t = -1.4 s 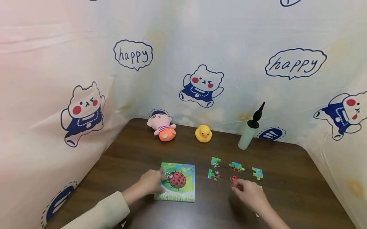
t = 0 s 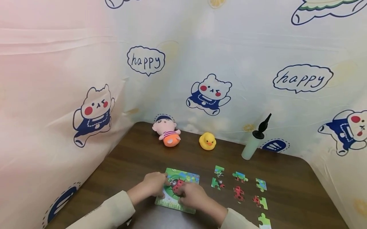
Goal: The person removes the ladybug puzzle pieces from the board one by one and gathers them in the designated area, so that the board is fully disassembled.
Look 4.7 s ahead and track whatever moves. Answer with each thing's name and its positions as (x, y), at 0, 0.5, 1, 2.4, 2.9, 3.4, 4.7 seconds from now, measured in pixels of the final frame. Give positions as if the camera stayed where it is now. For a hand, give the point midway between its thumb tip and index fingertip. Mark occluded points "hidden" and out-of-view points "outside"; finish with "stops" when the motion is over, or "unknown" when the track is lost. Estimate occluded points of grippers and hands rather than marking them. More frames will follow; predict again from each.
green and white edge puzzle piece: (174, 198) (175, 192) (222, 204) (239, 217) stops
grassy corner puzzle piece: (162, 200) (162, 200) (162, 200) (162, 200) (162, 200) (162, 200) (215, 204)
right hand: (174, 202) (174, 195) (218, 201) (194, 194) (164, 201) (162, 199) (209, 198)

